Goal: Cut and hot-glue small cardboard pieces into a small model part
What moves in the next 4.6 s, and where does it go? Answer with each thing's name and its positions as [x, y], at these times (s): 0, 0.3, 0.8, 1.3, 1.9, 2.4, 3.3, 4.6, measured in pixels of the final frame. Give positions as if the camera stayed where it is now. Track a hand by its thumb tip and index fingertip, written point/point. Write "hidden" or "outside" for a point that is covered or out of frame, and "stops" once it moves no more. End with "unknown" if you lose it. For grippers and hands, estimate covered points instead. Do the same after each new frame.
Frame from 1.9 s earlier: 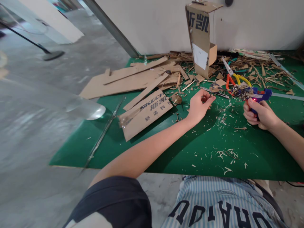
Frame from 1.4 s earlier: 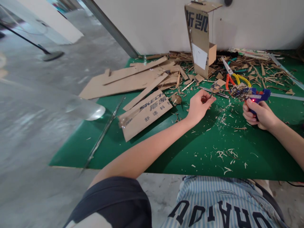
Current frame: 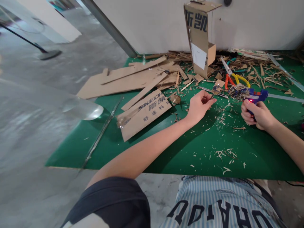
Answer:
right hand: [241, 99]/[247, 111] [241, 101]/[247, 112] [241, 101]/[248, 113] [241, 103]/[248, 114] [242, 100]/[242, 109] [242, 99]/[242, 108] [241, 102]/[247, 113] [243, 100]/[243, 110]

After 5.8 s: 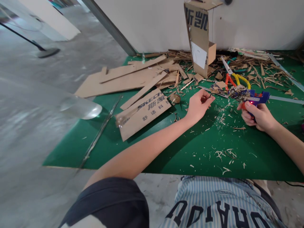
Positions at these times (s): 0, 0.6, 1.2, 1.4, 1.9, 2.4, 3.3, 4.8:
blue hot glue gun: [255, 99] [250, 99] [250, 99] [250, 99] [254, 99] [244, 109] [246, 95] [250, 95]
small cardboard piece: [212, 95] [214, 97] [214, 97] [214, 97] [213, 95] [205, 93] [209, 94] [213, 95]
left hand: [214, 97]/[207, 101] [217, 100]/[209, 103] [217, 100]/[210, 103] [216, 100]/[209, 102] [214, 98]/[208, 101] [209, 93]/[203, 97] [212, 96]/[207, 99] [215, 98]/[210, 102]
right hand: [244, 102]/[242, 110] [239, 102]/[237, 110] [239, 102]/[241, 112] [240, 102]/[242, 113] [242, 101]/[238, 109] [243, 110]/[242, 103] [251, 102]/[252, 91] [238, 101]/[240, 108]

